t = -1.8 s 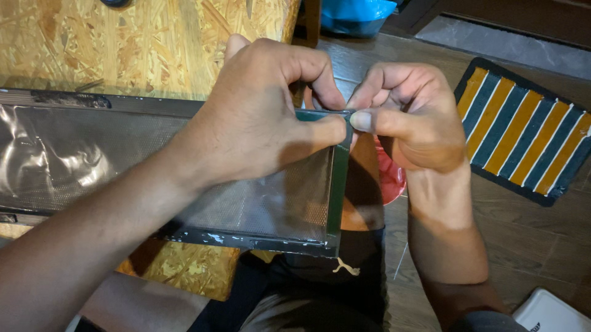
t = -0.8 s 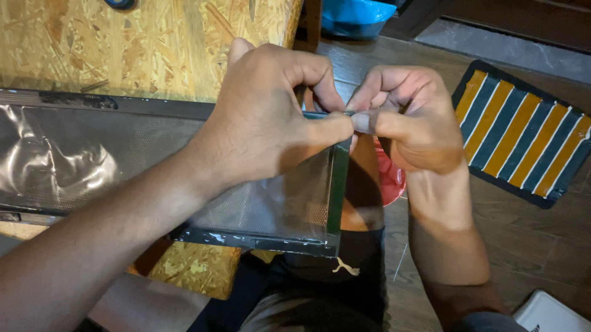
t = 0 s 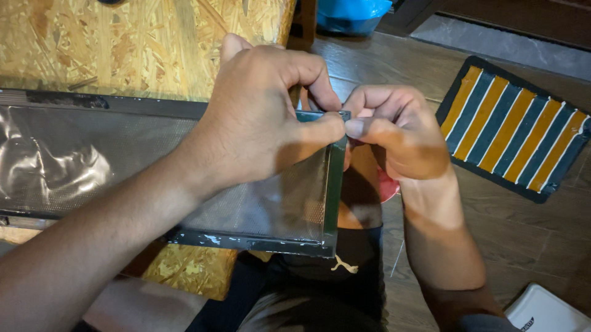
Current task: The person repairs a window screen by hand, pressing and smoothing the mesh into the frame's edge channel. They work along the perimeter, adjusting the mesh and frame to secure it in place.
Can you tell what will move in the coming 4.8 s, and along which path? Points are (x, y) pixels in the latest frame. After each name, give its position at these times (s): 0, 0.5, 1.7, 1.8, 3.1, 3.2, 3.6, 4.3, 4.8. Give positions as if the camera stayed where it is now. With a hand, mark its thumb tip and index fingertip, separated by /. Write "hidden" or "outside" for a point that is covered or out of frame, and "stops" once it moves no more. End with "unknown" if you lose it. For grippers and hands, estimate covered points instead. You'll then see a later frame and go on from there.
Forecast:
left hand: (350, 128)/(323, 120) (352, 129)/(322, 121) (349, 125)/(322, 124) (345, 125)/(319, 125) (348, 130)/(321, 127) (345, 128)/(323, 126) (345, 128)/(321, 127) (354, 129)/(318, 129) (353, 127)/(314, 131)

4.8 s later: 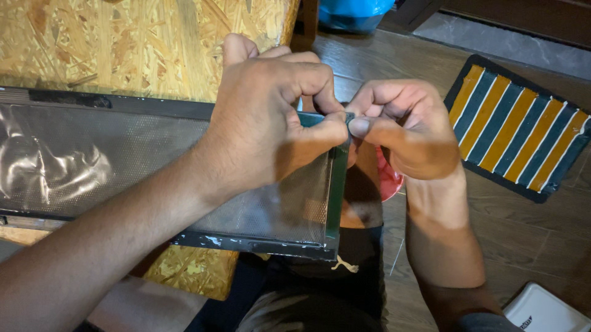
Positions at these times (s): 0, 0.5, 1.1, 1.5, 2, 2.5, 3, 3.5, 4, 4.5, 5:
dark-framed mesh window screen: (171, 172) (171, 173) (170, 173) (170, 173) (170, 173) (168, 173) (168, 172) (159, 166) stops
left hand: (357, 126)/(318, 131) (355, 129)/(324, 129) (346, 124)/(316, 127) (346, 125)/(318, 129) (356, 130)/(323, 126) (345, 135)/(321, 126) (342, 137)/(325, 125) (333, 139)/(326, 132) (328, 139)/(323, 129) (328, 127)/(321, 129) (327, 127)/(321, 127)

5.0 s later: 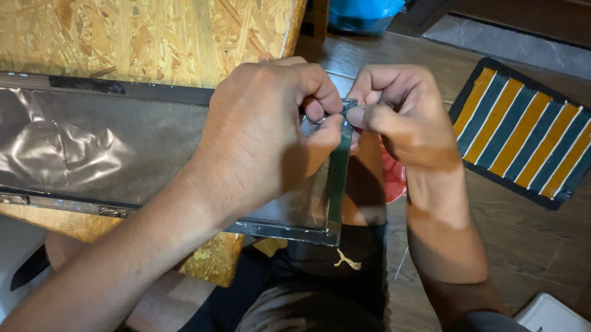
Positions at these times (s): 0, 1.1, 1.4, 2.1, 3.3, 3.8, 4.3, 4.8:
left hand: (331, 119)/(326, 120) (334, 111)/(327, 112) (335, 102)/(331, 105) (341, 111)/(329, 103) (340, 109)/(327, 106) (337, 107)/(325, 109) (333, 104)/(326, 108) (333, 110)/(323, 114)

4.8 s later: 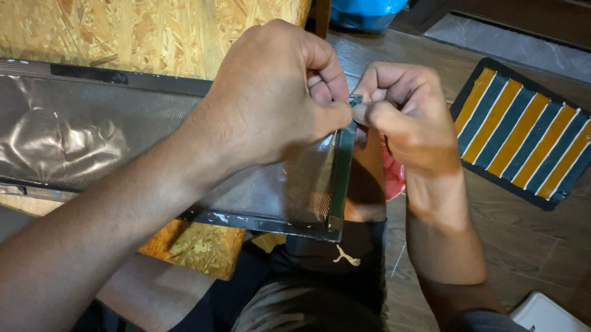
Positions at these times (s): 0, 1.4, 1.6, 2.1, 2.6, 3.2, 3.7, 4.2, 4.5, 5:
left hand: (340, 103)/(329, 107) (346, 117)/(338, 115) (347, 112)/(342, 112) (340, 112)/(331, 107) (343, 111)/(336, 101) (342, 106)/(337, 105) (347, 110)/(333, 102) (348, 111)/(338, 103) (343, 113)/(337, 103) (333, 99)/(330, 94)
right hand: (372, 109)/(367, 113) (366, 108)/(367, 112) (369, 107)/(369, 109) (358, 106)/(362, 113) (357, 102)/(364, 109) (361, 102)/(366, 111) (360, 106)/(361, 110) (361, 106)/(363, 111) (358, 104)/(367, 110) (354, 99)/(363, 108)

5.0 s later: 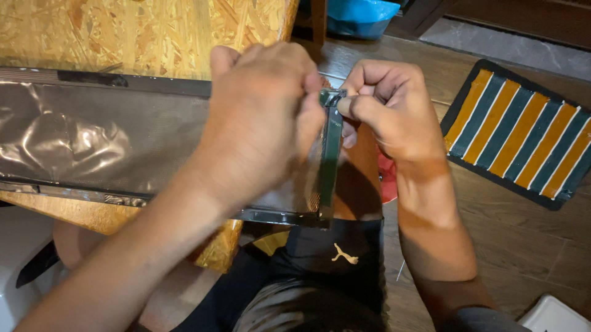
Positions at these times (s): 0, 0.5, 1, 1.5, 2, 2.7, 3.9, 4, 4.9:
dark-framed mesh window screen: (170, 144) (149, 136) (153, 132) (129, 140) (188, 133) (184, 150) (168, 119) (173, 118) (181, 115)
green tape backing strip: (324, 97) (236, 75) (214, 56) (181, 22) hidden hidden hidden hidden hidden
left hand: (319, 99)/(315, 94) (196, 68)/(194, 70) (164, 41)/(170, 41) (144, 30)/(151, 35) (184, 103)/(188, 103) (213, 105)/(199, 89) (331, 166)/(338, 146) (334, 170)/(334, 157) (346, 151)/(328, 139)
right hand: (342, 100)/(350, 108) (362, 89)/(351, 94) (366, 73)/(361, 77) (208, 58)/outside (468, 91)/(459, 90) (388, 164)/(389, 171) (358, 159)/(353, 157) (358, 165)/(353, 157) (356, 167)/(349, 161)

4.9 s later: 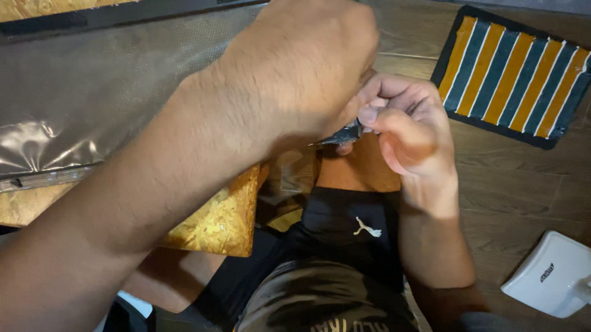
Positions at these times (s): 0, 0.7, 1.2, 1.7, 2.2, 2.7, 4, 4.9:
left hand: (358, 97)/(337, 86) (355, 89)/(330, 78) (366, 101)/(341, 68) (347, 98)/(335, 67) (351, 95)/(339, 70) (357, 90)/(348, 47) (364, 92)/(340, 67) (364, 98)/(339, 69)

